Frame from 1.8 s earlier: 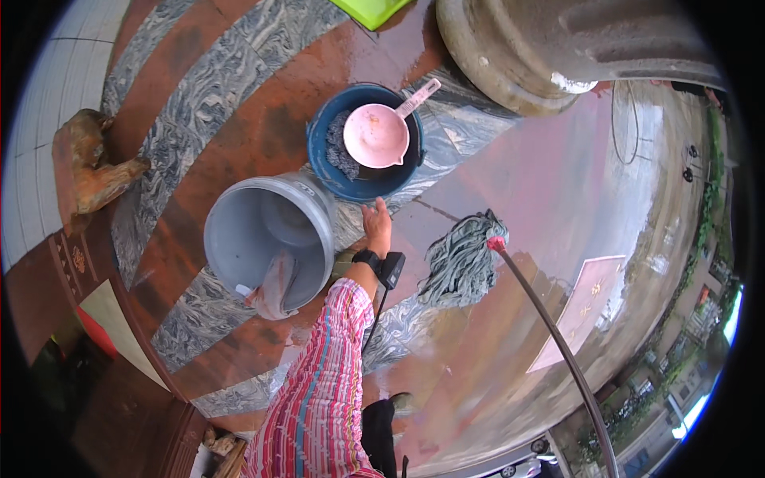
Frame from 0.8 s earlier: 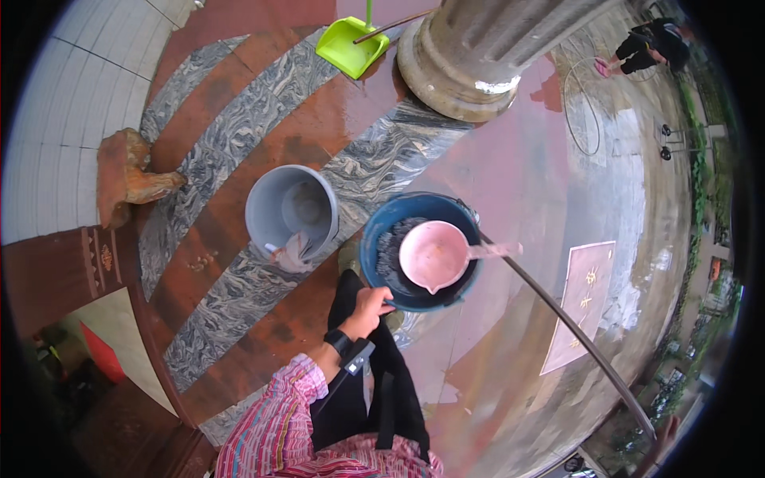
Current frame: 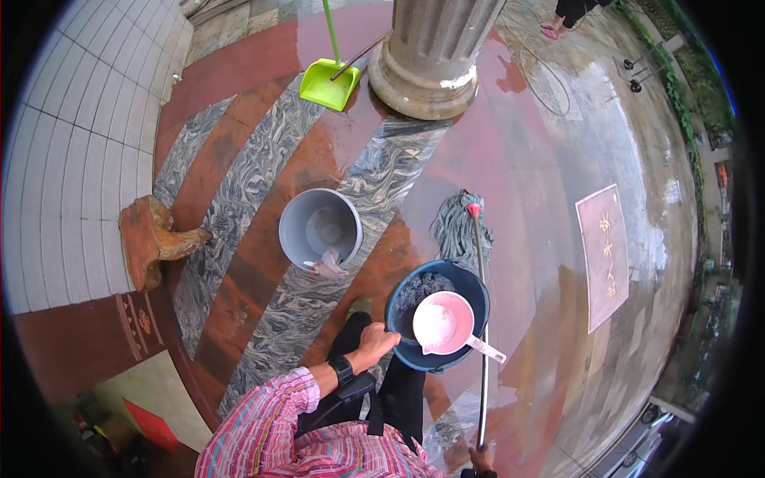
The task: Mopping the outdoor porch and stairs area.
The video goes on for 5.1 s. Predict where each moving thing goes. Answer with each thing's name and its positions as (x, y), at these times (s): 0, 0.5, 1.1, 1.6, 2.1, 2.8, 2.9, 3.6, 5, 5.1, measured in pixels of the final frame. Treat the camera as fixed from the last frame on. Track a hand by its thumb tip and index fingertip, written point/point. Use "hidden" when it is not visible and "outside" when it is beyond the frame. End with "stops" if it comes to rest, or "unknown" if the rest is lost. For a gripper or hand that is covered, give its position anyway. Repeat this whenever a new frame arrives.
dark blue bucket: (438, 315) (453, 345) (434, 430) (399, 441) (369, 456) (324, 462) (327, 464) outside outside outside
pink water scoop: (443, 323) (453, 356) (432, 438) (393, 448) (363, 457) (321, 460) (324, 463) outside outside outside
gray bucket: (320, 229) (320, 229) (322, 224) (329, 258) (408, 359) (480, 436) (481, 441) (474, 468) outside outside
left hand: (397, 337)/(389, 341) (409, 365)/(400, 364) (327, 263)/(322, 254) (319, 270)/(316, 254) (422, 348)/(427, 335) (480, 433)/(486, 425) (481, 438)/(487, 431) (467, 474)/(477, 466) outside outside
right hand: (472, 441)/(476, 440) (456, 384)/(448, 384) (408, 459)/(404, 459) (367, 451)/(367, 448) (349, 451)/(347, 446) (319, 453)/(319, 445) (322, 455)/(322, 448) outside outside outside

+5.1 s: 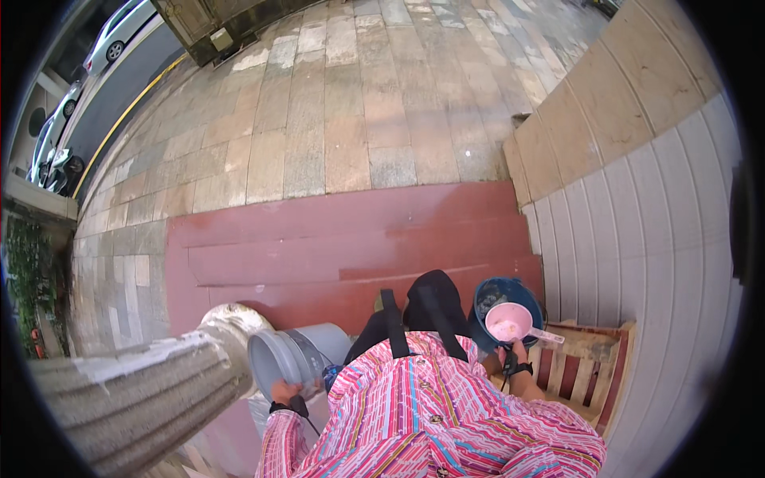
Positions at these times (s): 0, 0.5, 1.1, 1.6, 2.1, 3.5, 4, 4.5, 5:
dark blue bucket: (507, 314) (483, 240) (463, 165) (454, 139) (449, 106) (445, 81) (445, 81) (445, 81) hidden
pink water scoop: (509, 321) (487, 246) (466, 168) (458, 141) (450, 107) (447, 83) (447, 83) (447, 83) hidden
gray bucket: (298, 360) (294, 180) (325, 109) (350, 67) (397, 34) (417, 29) (425, 25) hidden hidden
left hand: (302, 384)/(288, 385) (286, 232)/(274, 232) (311, 149)/(304, 146) (337, 95)/(331, 93) (380, 58)/(379, 57) (398, 49)/(397, 50) (426, 67)/(426, 69) (449, 103)/(449, 104) (497, 248)/(495, 251)
right hand: (511, 339)/(503, 342) (491, 256)/(482, 260) (467, 174)/(462, 177) (459, 145)/(455, 150) (450, 111)/(446, 114) (344, 94)/(343, 96) (335, 115)/(334, 118) (354, 131)/(350, 132) (369, 176)/(368, 183)

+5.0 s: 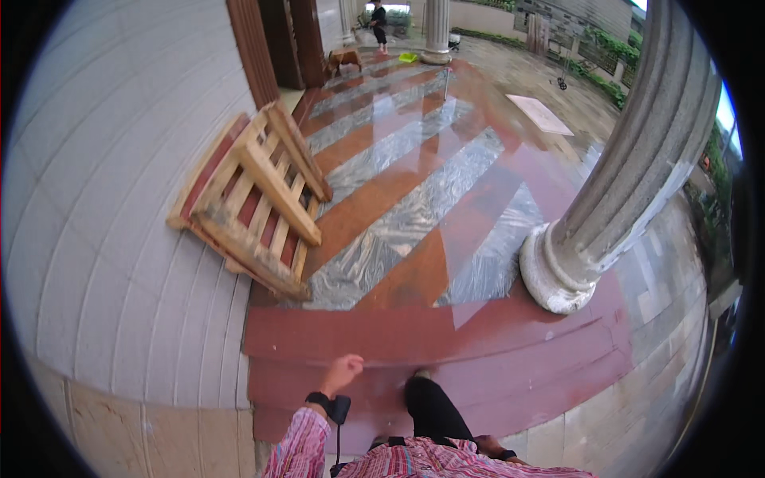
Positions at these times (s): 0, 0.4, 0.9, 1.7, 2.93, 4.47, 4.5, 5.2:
left hand: (353, 366)/(352, 363) (309, 370)/(309, 376) (312, 266)/(309, 267) (339, 190)/(336, 194) (379, 93)/(377, 96) (425, 63)/(420, 63) (424, 63)/(420, 62) (429, 67)/(425, 69)
right hand: (472, 449)/(470, 444) (485, 348)/(480, 353) (468, 256)/(465, 262) (467, 173)/(465, 178) (456, 101)/(455, 104) (450, 98)/(451, 100) (449, 99)/(451, 101) (458, 84)/(459, 86)

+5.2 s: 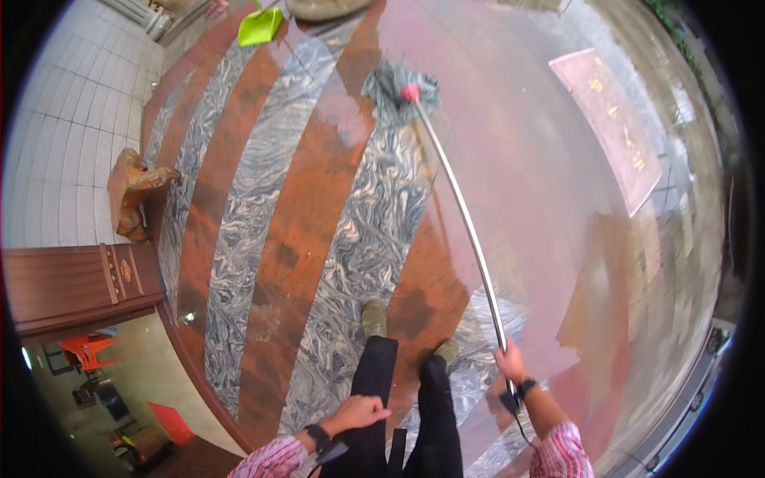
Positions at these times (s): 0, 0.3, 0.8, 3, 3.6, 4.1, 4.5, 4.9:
string mop with metal handle: (411, 93) (446, 190) (468, 203) (334, 169) (141, 122) (200, 191) (300, 267) (158, 226)
left hand: (392, 412)/(379, 409) (500, 351)/(494, 350) (529, 358)/(526, 367) (450, 315)/(450, 305) (196, 154)/(199, 152) (371, 294)/(368, 294) (519, 403)/(519, 396) (276, 277)/(276, 281)
right hand: (497, 350)/(501, 344) (520, 474)/(526, 469) outside (575, 450)/(588, 437) (205, 182)/(215, 192) (433, 366)/(451, 361) (592, 453)/(598, 446) (313, 324)/(327, 327)

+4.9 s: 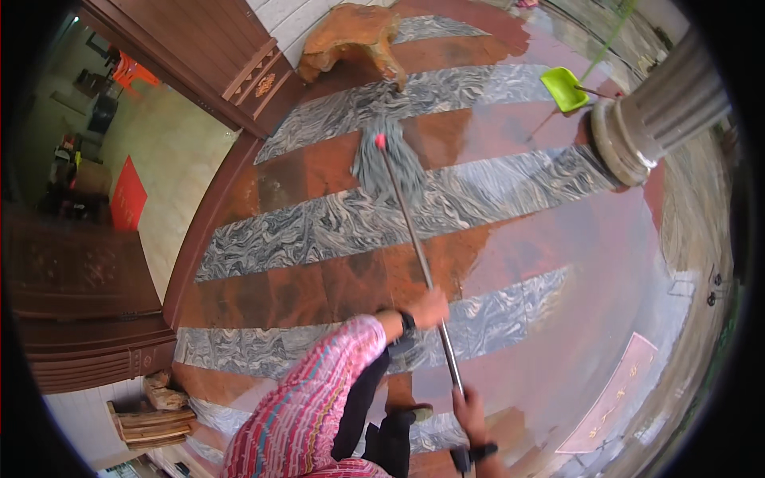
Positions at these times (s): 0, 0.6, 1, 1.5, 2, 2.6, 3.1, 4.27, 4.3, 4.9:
string mop with metal handle: (381, 141) (330, 78) (356, 199) (344, 195) (270, 110) (385, 312) (479, 357) (460, 452) (453, 458) (525, 460)
left hand: (439, 316)/(434, 317) (349, 257)/(352, 227) (443, 392)/(444, 391) (438, 382)/(435, 380) (313, 221)/(314, 219) (445, 472)/(442, 471) outside outside outside outside
right hand: (457, 389)/(456, 394) (377, 261)/(381, 268) (465, 462)/(469, 458) (465, 449)/(472, 444) (322, 290)/(325, 305) outside outside outside outside outside

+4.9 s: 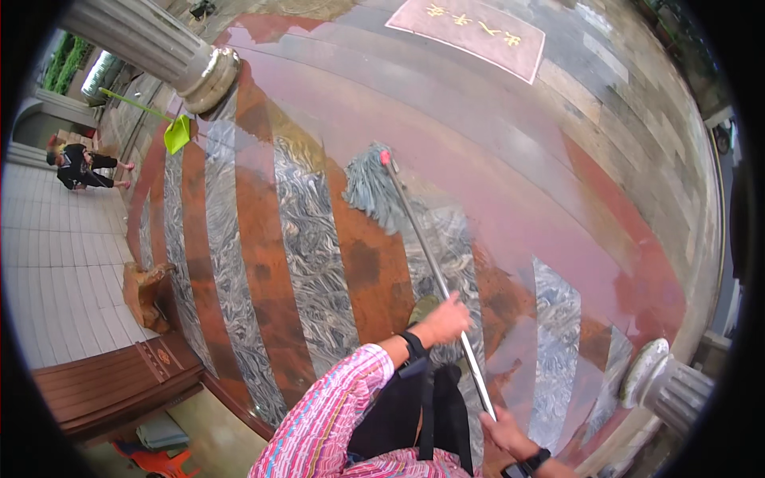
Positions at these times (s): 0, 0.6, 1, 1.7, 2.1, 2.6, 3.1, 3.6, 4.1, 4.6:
string mop with metal handle: (386, 159) (366, 113) (463, 280) (517, 283) (511, 176) (522, 330) (535, 410) (423, 372) (310, 368) (443, 435)
left hand: (459, 328)/(459, 328) (422, 255)/(426, 243) (503, 428)/(509, 422) (507, 454)/(509, 449) (500, 300)/(500, 297) (518, 416)/(518, 415) outside (526, 441)/(526, 438) (398, 399)/(396, 397) (546, 454)/(542, 454)
right hand: (481, 416)/(485, 424) (455, 321)/(448, 330) outside outside (491, 390)/(493, 389) (523, 477)/outside unknown

